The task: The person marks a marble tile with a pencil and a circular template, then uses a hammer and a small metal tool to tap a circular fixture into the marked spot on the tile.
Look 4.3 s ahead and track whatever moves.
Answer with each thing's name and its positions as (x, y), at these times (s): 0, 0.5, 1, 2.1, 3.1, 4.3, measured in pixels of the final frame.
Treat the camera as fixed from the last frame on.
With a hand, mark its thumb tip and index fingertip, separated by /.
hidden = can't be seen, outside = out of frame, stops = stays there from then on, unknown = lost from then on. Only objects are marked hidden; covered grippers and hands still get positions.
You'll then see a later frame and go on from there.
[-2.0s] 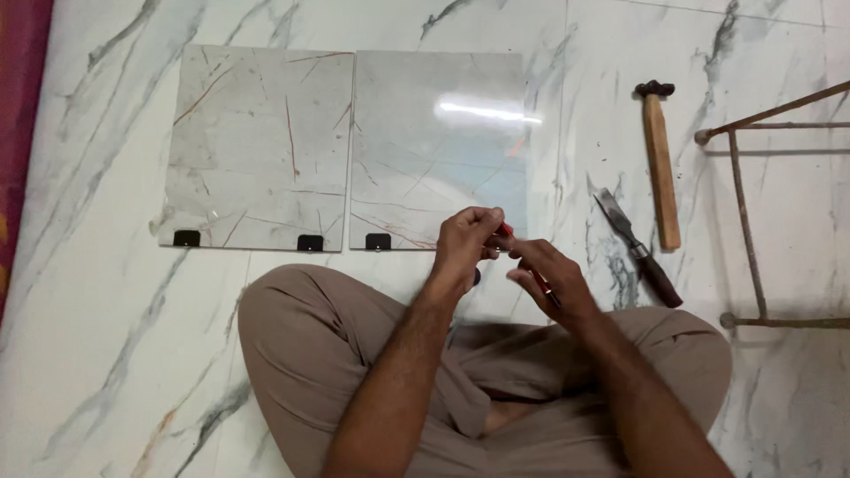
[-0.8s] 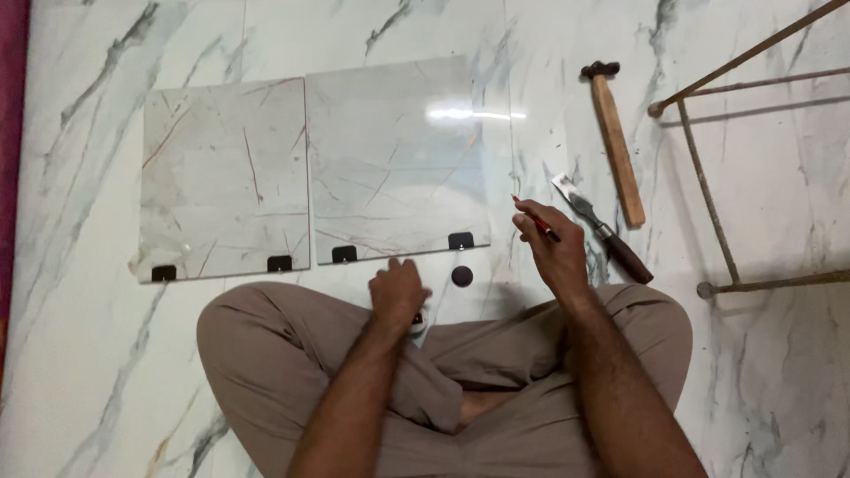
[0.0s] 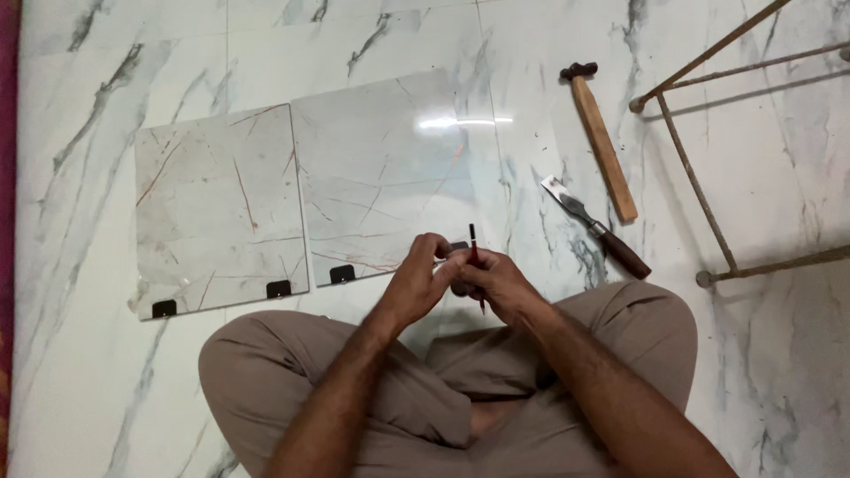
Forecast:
red pencil: (477, 266) (513, 165) (486, 162) (505, 178) (482, 184) (466, 295)
white tape measure: (440, 259) (357, 206) (360, 208) (374, 205) (374, 205) (370, 199)
round black and silver fixture: (460, 288) (460, 288) (460, 288) (460, 288) (460, 288) (443, 282)
left hand: (457, 261)/(446, 252) (372, 197)/(366, 190) (369, 200)/(367, 194) (383, 198)/(379, 191) (385, 196)/(380, 191) (381, 190)/(375, 187)
right hand: (458, 263)/(448, 262) (496, 176)/(498, 172) (480, 167)/(485, 161) (485, 169)/(479, 166) (458, 183)/(460, 180) (460, 275)/(462, 296)

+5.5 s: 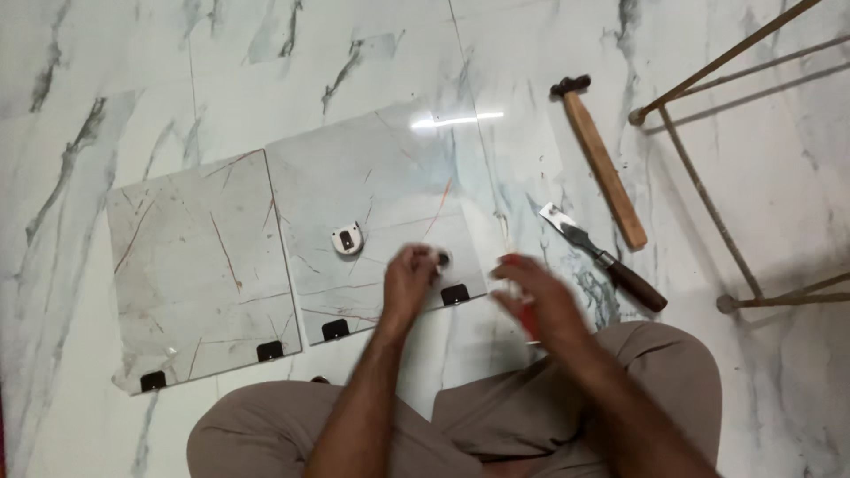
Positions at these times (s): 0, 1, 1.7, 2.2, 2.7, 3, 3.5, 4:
red pencil: (523, 305) (536, 284) (532, 285) stops
round black and silver fixture: (441, 259) (425, 199) (425, 192) stops
left hand: (436, 255)/(435, 253) (432, 220)/(422, 186) (431, 211)/(419, 182) stops

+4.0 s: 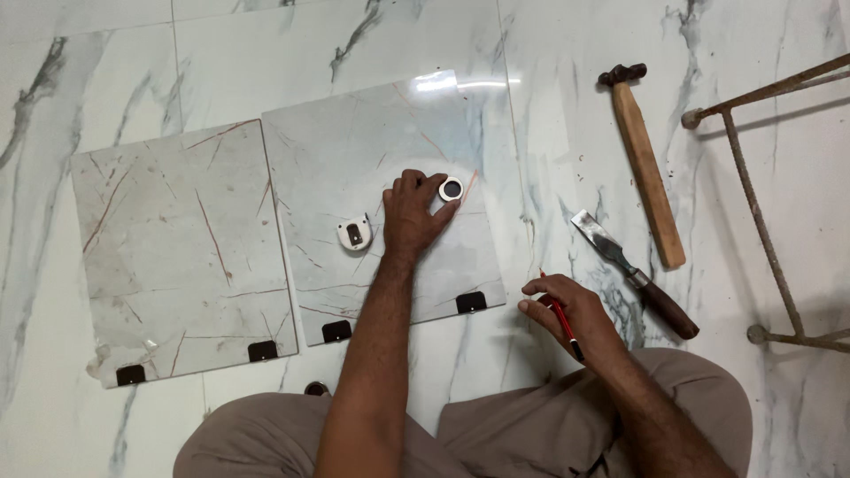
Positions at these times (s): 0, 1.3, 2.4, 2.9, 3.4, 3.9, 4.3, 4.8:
red pencil: (562, 316) (568, 316) (581, 270) (536, 235) (525, 244) (526, 247) (526, 247) (513, 227)
white tape measure: (353, 232) (352, 231) (431, 262) (364, 210) stops
left hand: (457, 207)/(444, 179) (379, 232)/(357, 206) (455, 271)/(456, 254) (380, 204)/(378, 205) stops
right hand: (523, 306)/(529, 292) (531, 302)/(536, 289) (535, 257)/(531, 247) (506, 222)/(506, 212) (494, 229)/(498, 221) (494, 231)/(498, 224) (495, 233)/(500, 223) (492, 211)/(489, 191)

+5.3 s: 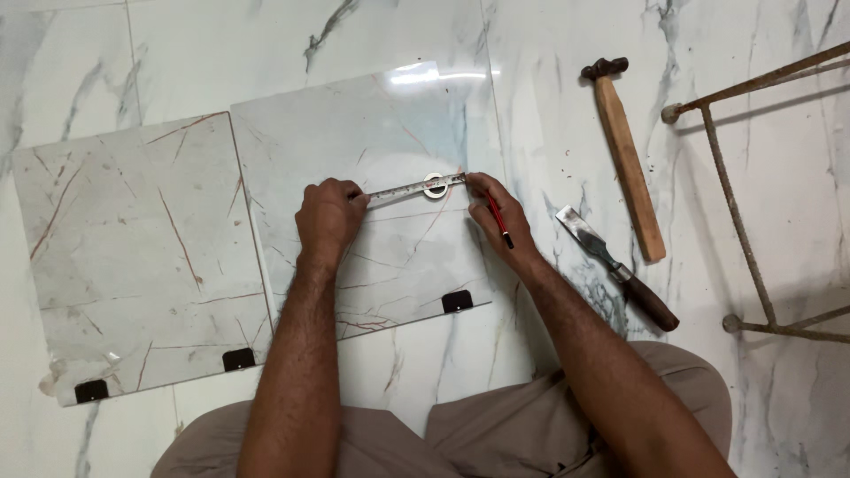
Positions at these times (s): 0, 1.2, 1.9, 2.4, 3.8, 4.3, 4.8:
white tape measure: (349, 203) (349, 202) (349, 203) (329, 193) (307, 222) stops
round black and silver fixture: (436, 186) (436, 186) (436, 186) (436, 186) (434, 184) (429, 184) (414, 180)
left hand: (366, 197)/(362, 200) (364, 197)/(363, 200) (365, 198)/(363, 202) (345, 182)/(340, 188) (435, 210)/(429, 183) (430, 199)/(427, 185) (404, 176)/(402, 177)

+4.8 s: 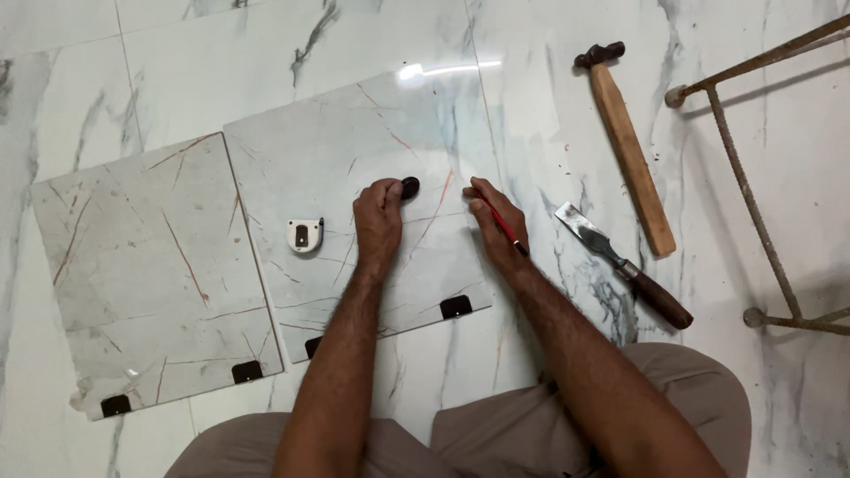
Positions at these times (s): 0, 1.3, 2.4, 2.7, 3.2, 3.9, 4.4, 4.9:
red pencil: (501, 222) (509, 221) (499, 224) (484, 204) (481, 203) (490, 206) (489, 207) (508, 200)
white tape measure: (304, 235) (304, 235) (414, 227) (368, 214) (367, 208) (365, 211) (358, 208) (350, 209)
round black and silver fixture: (409, 187) (417, 229) (413, 238) stops
left hand: (398, 183)/(398, 185) (419, 237)/(414, 224) (463, 236)/(429, 224) (398, 206)/(388, 199) (396, 207)/(391, 202) (398, 207)/(390, 201) (394, 203)/(387, 198) (383, 198)/(373, 191)
right hand: (474, 200)/(476, 179) (478, 203)/(473, 194) (462, 217)/(456, 207) (459, 188)/(463, 179) (460, 184)/(460, 173) (457, 199)/(458, 192) (456, 197)/(457, 193) (472, 184)/(470, 175)

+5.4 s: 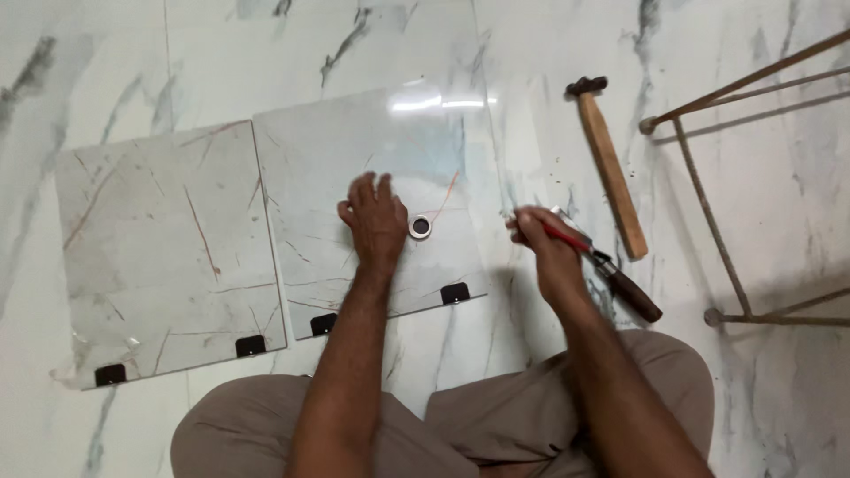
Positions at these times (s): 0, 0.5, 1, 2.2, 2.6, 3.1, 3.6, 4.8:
red pencil: (558, 235) (573, 288) (573, 297) (573, 284) (576, 281) (569, 280) (562, 277) (557, 279)
round black and silver fixture: (420, 227) (458, 234) (525, 280) (527, 264) (528, 263) (498, 233) (440, 164) (440, 165)
left hand: (398, 200)/(387, 178) (463, 242)/(457, 218) (500, 265)/(516, 261) (511, 261)/(511, 244) (509, 255)/(513, 247) (481, 232)/(480, 229) (429, 162)/(427, 166) (442, 181)/(432, 152)
right hand: (525, 220)/(516, 214) (548, 271)/(537, 260) (539, 276)/(531, 264) (538, 260)/(534, 247) (542, 262)/(533, 252) (541, 259)/(535, 248) (532, 258)/(527, 249) (525, 259)/(521, 252)

